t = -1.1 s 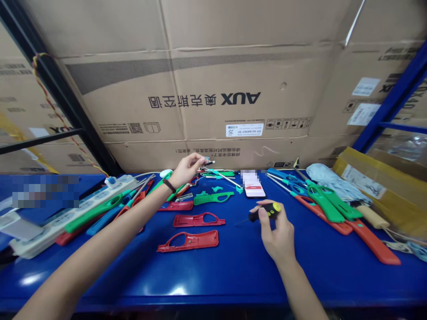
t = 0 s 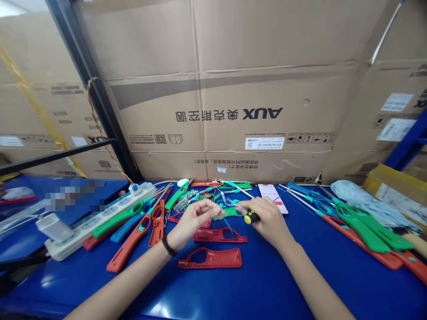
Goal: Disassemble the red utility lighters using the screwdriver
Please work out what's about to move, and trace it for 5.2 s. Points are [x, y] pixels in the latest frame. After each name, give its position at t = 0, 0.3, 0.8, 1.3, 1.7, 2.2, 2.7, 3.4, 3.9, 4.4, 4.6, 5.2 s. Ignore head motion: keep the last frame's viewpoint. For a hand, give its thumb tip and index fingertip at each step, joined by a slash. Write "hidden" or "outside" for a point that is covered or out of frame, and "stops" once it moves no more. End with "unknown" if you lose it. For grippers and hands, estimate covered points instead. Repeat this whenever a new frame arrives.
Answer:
black and yellow screwdriver: [252, 217] [246, 229] [252, 228] [257, 219] [254, 226] [254, 227] [254, 225] [253, 227] [253, 228] [250, 230] stops
metal lighter nozzle tube with wired igniter: [234, 210] [231, 222] [238, 222] [248, 233] [238, 229] [235, 226] [233, 221] [232, 220] [232, 220] [231, 226] stops
left hand: [221, 209]/[220, 212] [223, 224]/[220, 223] [218, 210]/[223, 211] [221, 221]/[222, 217] [221, 222]/[223, 216] [226, 239]/[229, 228] [219, 225]/[228, 222] [217, 220]/[220, 218] [216, 219]/[217, 222] [221, 225]/[223, 226] [221, 226]/[223, 225] [222, 229]/[227, 220]
right hand: [241, 209]/[238, 208] [232, 224]/[230, 219] [237, 218]/[235, 218] [241, 216]/[239, 210] [239, 232]/[241, 225] [238, 226]/[238, 225] [237, 223]/[237, 219] [236, 224]/[236, 220] [236, 224]/[235, 221] [235, 229]/[233, 226] [235, 231]/[233, 227] [233, 227]/[232, 230]

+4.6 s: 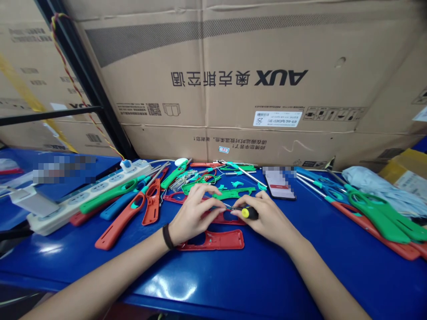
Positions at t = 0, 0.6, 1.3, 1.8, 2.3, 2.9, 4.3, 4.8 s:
black and yellow screwdriver: [250, 213] [251, 215] [280, 176] [251, 208] [251, 212] [258, 212] [251, 217] [257, 211]
metal lighter nozzle tube with wired igniter: [232, 209] [233, 208] [255, 217] [240, 213] [238, 210] [237, 201] [232, 208] [237, 210]
left hand: [221, 208]/[224, 208] [223, 211]/[228, 203] [219, 210]/[231, 206] [219, 210]/[231, 205] [219, 208]/[228, 205] [219, 194]/[230, 199] [221, 205]/[219, 214] [219, 195]/[221, 204]
right hand: [237, 215]/[234, 210] [235, 210]/[233, 213] [277, 178]/[277, 172] [237, 217]/[237, 202] [237, 215]/[236, 209] [242, 204]/[238, 205] [236, 211]/[232, 212] [242, 210]/[241, 211]

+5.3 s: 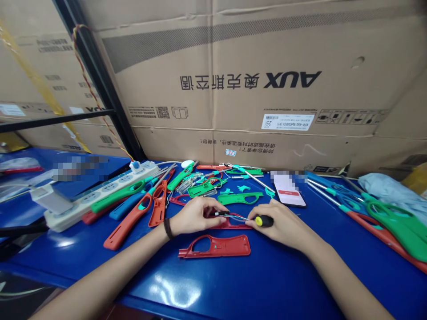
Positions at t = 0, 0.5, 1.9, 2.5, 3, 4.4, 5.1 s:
black and yellow screwdriver: [264, 221] [265, 221] [272, 217] stops
metal lighter nozzle tube with wired igniter: [246, 220] [248, 222] [259, 228] [259, 224] [257, 222] [257, 217] [256, 218]
left hand: [227, 219]/[228, 214] [226, 225]/[227, 216] [221, 220]/[227, 219] [222, 222]/[226, 220] [228, 232]/[233, 226] [221, 226]/[224, 218] [221, 221]/[221, 221]
right hand: [251, 222]/[249, 225] [249, 224]/[250, 226] [261, 233]/[260, 222] [263, 226]/[261, 224] [261, 225]/[259, 223] stops

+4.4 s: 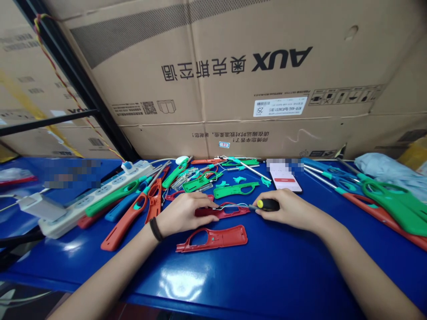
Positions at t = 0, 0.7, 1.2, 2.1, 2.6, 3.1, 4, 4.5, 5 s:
black and yellow screwdriver: [268, 204] [266, 206] [269, 203] [273, 199] [271, 202] [270, 204] [243, 199] [236, 206] [235, 209]
red lighter casing half: [222, 212] [223, 215] [222, 215] [222, 214] [221, 214] [220, 214] [216, 214] [212, 210] [218, 216]
metal lighter nozzle tube with wired igniter: [253, 207] [252, 208] [253, 205] [253, 201] [253, 205] [253, 208] [229, 203] [261, 212] [264, 214]
left hand: [217, 219]/[220, 210] [216, 214]/[218, 214] [216, 214]/[217, 212] [218, 208]/[220, 205] [215, 207]/[222, 205] [215, 211]/[221, 208] [216, 207]/[220, 205] [222, 217]/[223, 204] [223, 224]/[221, 211]
right hand: [259, 212]/[255, 213] [260, 212]/[254, 214] [260, 209]/[253, 209] [257, 206]/[252, 202] [258, 209]/[253, 207] [259, 212]/[253, 210] [234, 202]/[231, 197] [231, 209]/[226, 208] [237, 210]/[230, 211]

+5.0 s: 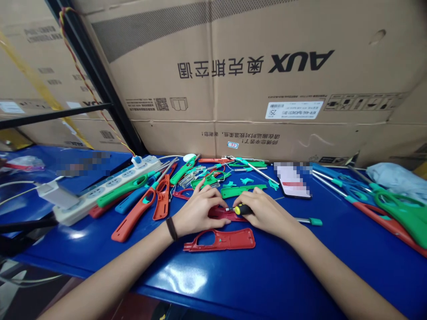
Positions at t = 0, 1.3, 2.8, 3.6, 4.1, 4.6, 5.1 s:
black and yellow screwdriver: [243, 210] [268, 209] [261, 215] [254, 216] [258, 214] [261, 214] [262, 214]
metal lighter nozzle tube with wired igniter: [272, 217] [253, 214] [246, 217] [239, 218] [243, 217] stops
left hand: [230, 224]/[228, 210] [229, 219]/[236, 210] [231, 220]/[234, 213] [231, 218]/[239, 214] stops
right hand: [244, 211]/[237, 211] [255, 214]/[255, 213] [255, 218]/[247, 217] [254, 217]/[240, 218] [254, 218]/[245, 216] [255, 217]/[248, 215] [257, 216]/[249, 215]

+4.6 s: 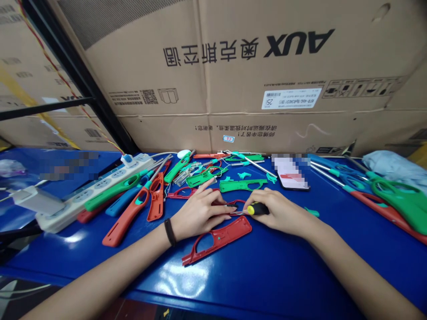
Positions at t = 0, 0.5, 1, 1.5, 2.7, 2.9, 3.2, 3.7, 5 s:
black and yellow screwdriver: [259, 209] [260, 208] [261, 206] [262, 210] [257, 210] [255, 210] [254, 210] [254, 211] [272, 201]
metal lighter nozzle tube with wired igniter: [243, 212] [244, 212] [245, 210] [245, 212] [243, 214] [242, 215] [241, 215] [241, 215] [257, 208]
right hand: [253, 213]/[246, 211] [256, 211]/[247, 210] [256, 211]/[250, 210] [258, 213]/[245, 213] [252, 218]/[249, 214] [248, 218]/[245, 214] [246, 217]/[246, 215] [247, 218]/[245, 216] [261, 207]/[263, 207]

